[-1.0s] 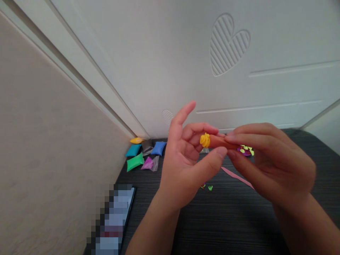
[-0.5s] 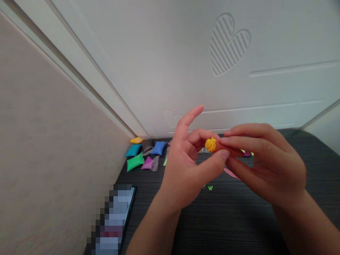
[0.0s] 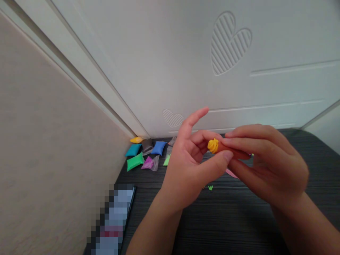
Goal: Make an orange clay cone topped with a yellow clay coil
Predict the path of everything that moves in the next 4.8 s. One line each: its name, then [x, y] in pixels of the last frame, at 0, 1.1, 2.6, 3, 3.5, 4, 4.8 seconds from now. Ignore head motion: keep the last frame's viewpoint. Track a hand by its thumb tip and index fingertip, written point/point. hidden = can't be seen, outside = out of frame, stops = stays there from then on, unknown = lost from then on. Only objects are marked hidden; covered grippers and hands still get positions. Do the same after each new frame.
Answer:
orange clay cone with yellow coil: [223, 147] [216, 144] [212, 147] [206, 144] [210, 143] [209, 144] [211, 128]
left hand: [232, 155]/[209, 110] [231, 153]/[207, 111] [238, 158]/[211, 113] [228, 152]/[203, 110] [222, 148]/[199, 109] [220, 148]/[200, 110] [211, 135]/[193, 105]
right hand: [224, 154]/[222, 144] [223, 153]/[221, 144] [221, 156]/[218, 148] [226, 153]/[223, 144] [228, 153]/[228, 144] [227, 154]/[223, 147] [220, 150]/[221, 135]

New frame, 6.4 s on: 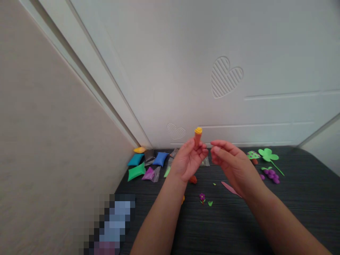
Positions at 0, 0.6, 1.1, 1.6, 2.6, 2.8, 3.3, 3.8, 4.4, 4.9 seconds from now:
orange clay cone with yellow coil: [198, 137] [219, 144] [221, 145] [224, 143] [224, 146] [224, 146] [222, 147] [222, 148] [200, 135] [198, 138]
left hand: [194, 140]/[199, 136] [208, 143]/[219, 143] [213, 146]/[220, 144] [214, 148]/[220, 147] [214, 148]/[221, 147] [216, 150]/[220, 149] [216, 150]/[222, 149] [217, 150]/[223, 150] [198, 139]/[203, 135] [198, 141]/[202, 138]
right hand: [214, 148]/[212, 143] [215, 149]/[214, 142] [217, 150]/[216, 144] [221, 148]/[219, 141] [221, 151]/[219, 142] [219, 152]/[217, 143] [218, 155]/[216, 145] [217, 156]/[216, 147] [223, 146]/[219, 141] [222, 144]/[220, 140]

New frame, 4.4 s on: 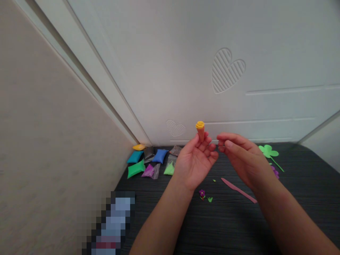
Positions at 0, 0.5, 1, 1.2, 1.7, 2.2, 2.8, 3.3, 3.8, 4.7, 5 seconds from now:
orange clay cone with yellow coil: [201, 131] [199, 134] [210, 137] [215, 139] [217, 139] [222, 138] [223, 211] [223, 222] [219, 222] stops
left hand: [199, 135]/[204, 131] [198, 137]/[203, 134] [207, 141]/[214, 139] [212, 142]/[219, 140] [213, 142]/[220, 141] [184, 134]/[187, 132] [197, 180]/[200, 179] [192, 183]/[193, 179] [181, 177]/[183, 174] [183, 189]/[184, 186] [187, 199]/[189, 183]
right hand: [225, 143]/[221, 137] [224, 140]/[221, 136] [218, 142]/[215, 136] [218, 143]/[215, 138] [220, 141]/[217, 138] [225, 141]/[222, 139] [226, 214]/[221, 215] [227, 225]/[227, 232] [223, 225]/[218, 225] stops

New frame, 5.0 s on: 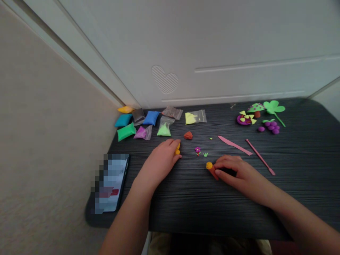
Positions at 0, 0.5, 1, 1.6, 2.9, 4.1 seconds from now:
yellow clay lump: [177, 151] [177, 143] [170, 135] [156, 143] [163, 146] [159, 134]
left hand: [180, 155]/[182, 141] [178, 144]/[180, 141] [169, 133]/[173, 130] [157, 127]/[152, 142] [168, 133]/[167, 123] [168, 131]/[168, 141]

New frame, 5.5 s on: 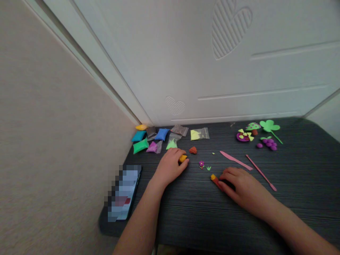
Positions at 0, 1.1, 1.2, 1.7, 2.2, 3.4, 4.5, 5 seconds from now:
orange clay cone with yellow coil: [216, 181] [212, 189] stops
yellow clay lump: [183, 159] [175, 167] stops
orange clay lump: [193, 150] [193, 150] [193, 150] [190, 150] [212, 118] [197, 121] hidden [199, 122]
small clear zip bag: [180, 130] hidden hidden [174, 125] [189, 120] [193, 119] [197, 114] [195, 115]
right hand: [219, 183]/[219, 185] [222, 173]/[219, 176] [222, 170]/[219, 172] [188, 153]/[187, 147] [210, 119]/[207, 121] [206, 128]/[203, 120] [203, 130]/[198, 124] [207, 125]/[203, 123]

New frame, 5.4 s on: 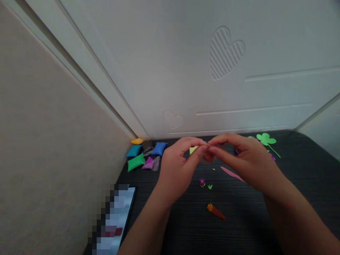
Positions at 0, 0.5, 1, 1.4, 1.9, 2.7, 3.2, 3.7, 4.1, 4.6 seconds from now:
orange clay lump: [208, 156] [209, 153] [190, 141] [184, 161] [185, 156] [185, 156] [185, 156] [185, 156] [185, 156] hidden
small clear zip bag: [208, 153] [209, 151] [189, 141] [183, 161] [186, 156] hidden hidden hidden hidden hidden
bag of golden yellow clay: [138, 141] [138, 141] [138, 141] [138, 141] [154, 148] [187, 161] [200, 142] [209, 138] [207, 137] [204, 134]
left hand: [205, 147]/[208, 146] [203, 147]/[208, 151] [173, 134]/[174, 131] [190, 147]/[189, 147] [149, 138]/[145, 134] [205, 160]/[201, 160] [199, 143]/[194, 143] [209, 153]/[207, 156] [212, 152]/[212, 155] [204, 149]/[204, 157]
right hand: [212, 149]/[208, 146] [215, 146]/[214, 152] [227, 133]/[233, 140] [206, 144]/[206, 147] [203, 153]/[200, 151] [208, 162]/[200, 164] [203, 153]/[206, 157] [202, 157]/[207, 159] [207, 156]/[211, 157] [206, 153]/[210, 158]

